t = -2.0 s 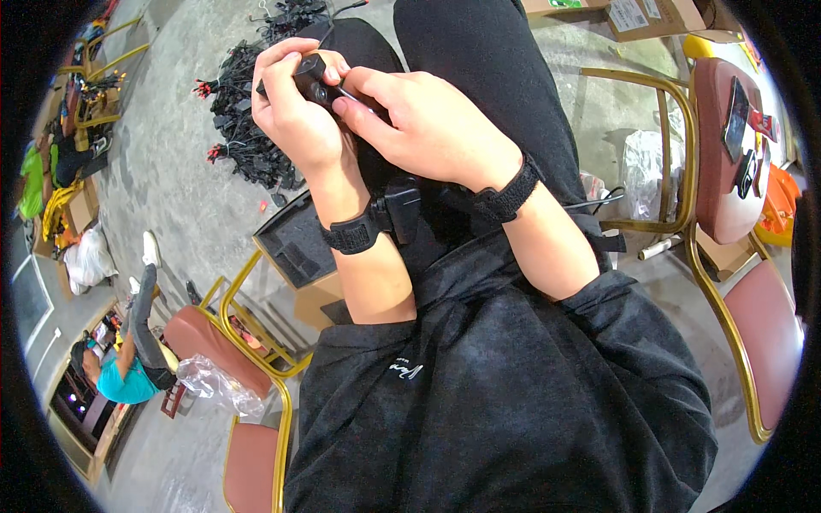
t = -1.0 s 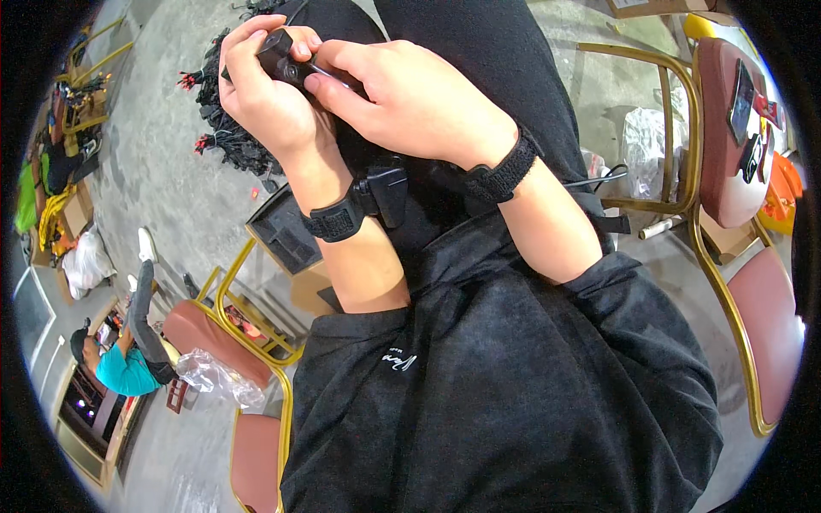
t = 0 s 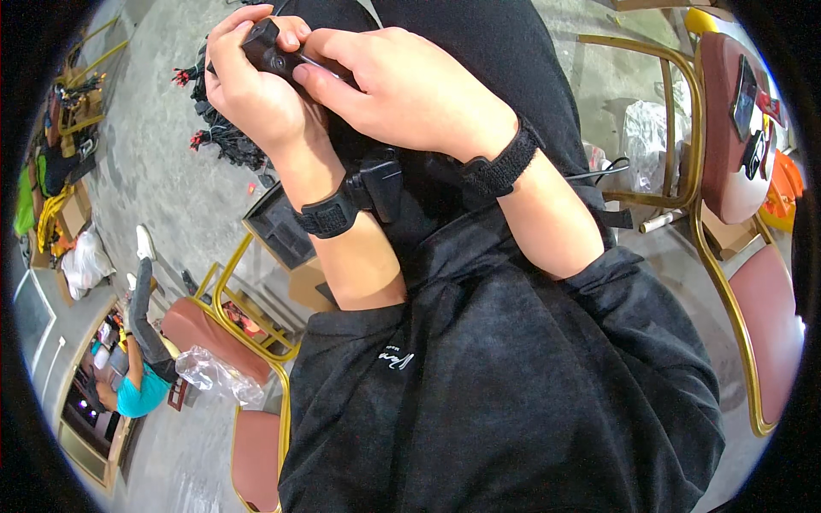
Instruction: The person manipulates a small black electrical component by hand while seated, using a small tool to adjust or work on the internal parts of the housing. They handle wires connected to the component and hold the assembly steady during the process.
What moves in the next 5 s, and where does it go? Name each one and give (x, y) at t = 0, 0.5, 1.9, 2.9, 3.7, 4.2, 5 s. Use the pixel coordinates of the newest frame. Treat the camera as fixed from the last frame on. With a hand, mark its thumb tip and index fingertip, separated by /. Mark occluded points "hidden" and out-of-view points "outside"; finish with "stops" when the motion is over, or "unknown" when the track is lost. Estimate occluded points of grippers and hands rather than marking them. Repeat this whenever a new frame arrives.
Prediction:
black switch housing with wire: (266, 50) (263, 50) (283, 61) stops
left hand: (232, 33)/(255, 14) (231, 35)/(255, 14) (254, 35)/(276, 23) stops
right hand: (308, 78)/(315, 64) (309, 80)/(319, 66) (322, 76)/(325, 75) stops

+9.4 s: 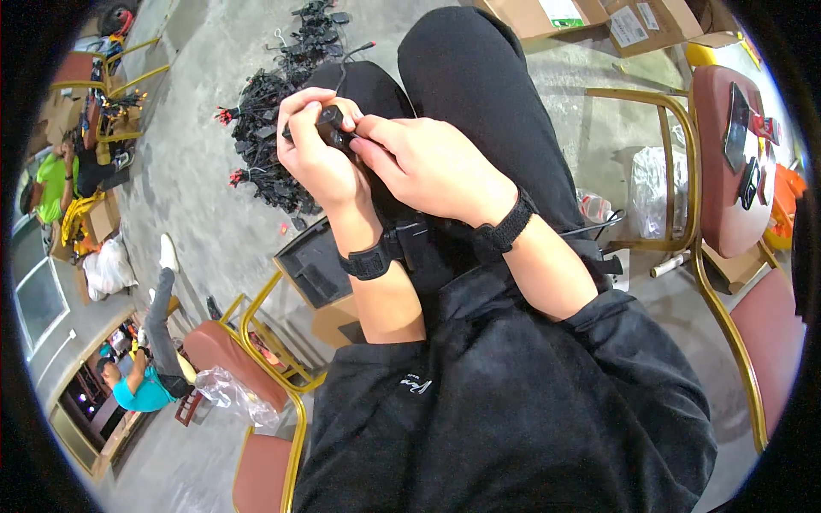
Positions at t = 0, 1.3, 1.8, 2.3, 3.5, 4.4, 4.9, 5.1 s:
black switch housing with wire: (332, 130) (332, 130) (333, 129) (333, 128) (330, 124) (311, 168) (279, 286) (272, 270)
thin metal tool: (355, 136) (354, 132) (354, 134) (354, 133) (487, 470) outside outside (420, 465)
left hand: (308, 104)/(324, 97) (309, 105)/(327, 97) (309, 104)/(329, 97) (310, 104)/(329, 96) (305, 100)/(326, 90) (278, 142)/(297, 131) (230, 266)/(253, 246) (226, 253)/(244, 237)
right hand: (361, 149)/(366, 142) (363, 142)/(369, 140) (364, 142)/(369, 140) (363, 145)/(368, 140) outside outside outside outside

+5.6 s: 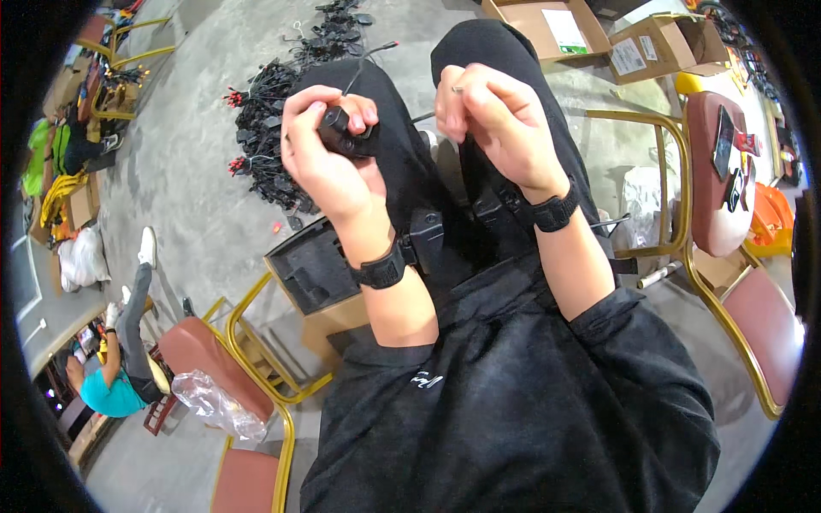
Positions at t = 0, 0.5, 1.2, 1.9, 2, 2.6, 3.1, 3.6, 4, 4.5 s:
black switch housing with wire: (343, 133) (373, 106) (399, 91) (398, 92) (397, 92) (395, 98) (390, 99) (372, 104) (367, 109) (365, 110)
thin metal tool: (427, 115) (445, 80) (432, 98) (426, 104) (426, 105) (421, 110) (418, 112) (402, 121) (398, 124) (395, 125)
left hand: (310, 107)/(334, 92) (342, 77)/(365, 69) (375, 57)/(396, 55) (376, 69)/(392, 66) (376, 70)/(392, 67) (373, 70)/(389, 67) (363, 72)/(382, 67) (353, 76)/(371, 73) (347, 79)/(365, 73) (340, 81)/(363, 75)
right hand: (467, 93)/(449, 117) (468, 69)/(455, 100) (453, 102)/(444, 105) (443, 99)/(437, 116) (443, 101)/(437, 118) (439, 114)/(430, 110) (431, 126)/(429, 109) (420, 133)/(418, 120) (415, 133)/(414, 123) (413, 137)/(408, 122)

